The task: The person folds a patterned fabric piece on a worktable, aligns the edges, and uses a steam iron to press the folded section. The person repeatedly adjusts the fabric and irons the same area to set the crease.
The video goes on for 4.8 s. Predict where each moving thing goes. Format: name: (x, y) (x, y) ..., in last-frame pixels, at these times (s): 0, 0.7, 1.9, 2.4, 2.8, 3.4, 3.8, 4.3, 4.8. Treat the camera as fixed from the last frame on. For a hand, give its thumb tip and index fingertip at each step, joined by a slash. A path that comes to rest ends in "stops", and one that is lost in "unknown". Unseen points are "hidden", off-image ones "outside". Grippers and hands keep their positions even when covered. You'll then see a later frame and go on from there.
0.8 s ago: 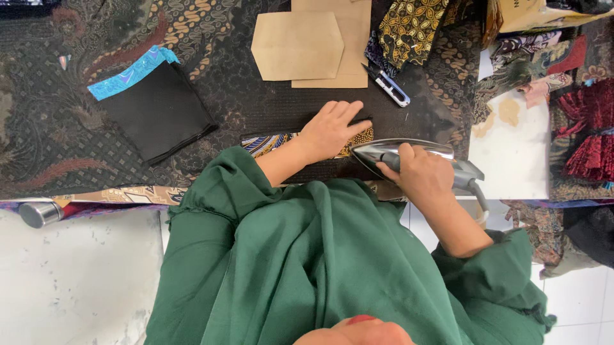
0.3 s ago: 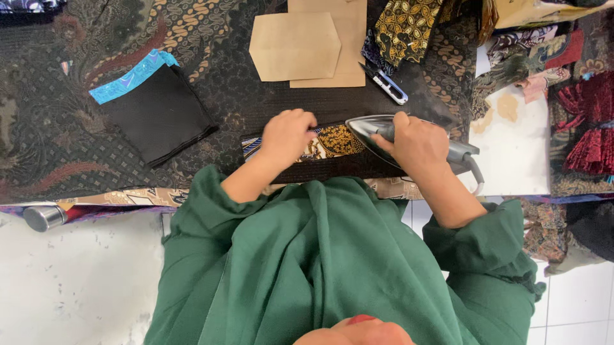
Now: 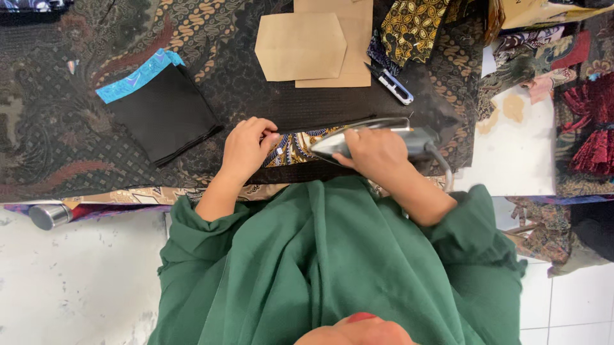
gray and silver steam iron: (376, 146) (514, 95) (553, 110) (553, 110) (553, 110) (553, 110) (553, 110) (553, 110) (515, 86)
gold, white and blue batik fabric strip: (303, 147) (305, 134) (412, 152) (414, 157) (411, 156) (415, 157) (413, 153) (354, 131) (338, 131)
left hand: (278, 136)/(275, 130) (358, 121)/(356, 112) (450, 107)/(452, 96) (445, 112)/(449, 93) (443, 111)/(447, 93) (445, 119)/(449, 108) (461, 120)/(456, 114) (376, 124)/(379, 108) (334, 119)/(336, 112)
right hand: (335, 156)/(356, 142) (539, 76)/(557, 83) (472, 141)/(483, 124) (471, 138)/(478, 120) (467, 137)/(470, 119) (479, 128)/(496, 113) (463, 134)/(461, 125) (493, 135)/(547, 136) (506, 107)/(528, 104)

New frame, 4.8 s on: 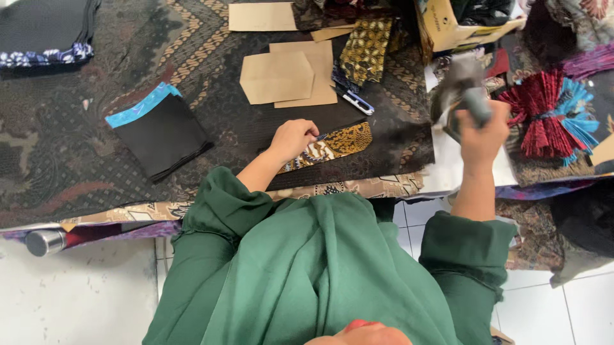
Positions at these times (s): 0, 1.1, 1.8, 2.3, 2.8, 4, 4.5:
gray and silver steam iron: (462, 96) (371, 147) (357, 151) (377, 154) (369, 161) (368, 198) (364, 165)
gold, white and blue batik fabric strip: (319, 149) (287, 111) (255, 102) (233, 92) (254, 145) outside outside
left hand: (314, 139)/(316, 132) (307, 141)/(309, 133) (290, 150)/(282, 146) (283, 156)/(280, 148) (302, 189)/(300, 169) (248, 240)/(248, 220) (248, 207)/(245, 189)
right hand: (458, 112)/(475, 108) (340, 156)/(359, 143) (327, 164)/(345, 150) (345, 164)/(365, 152) (341, 173)/(361, 159) (339, 194)/(362, 186) (329, 161)/(353, 149)

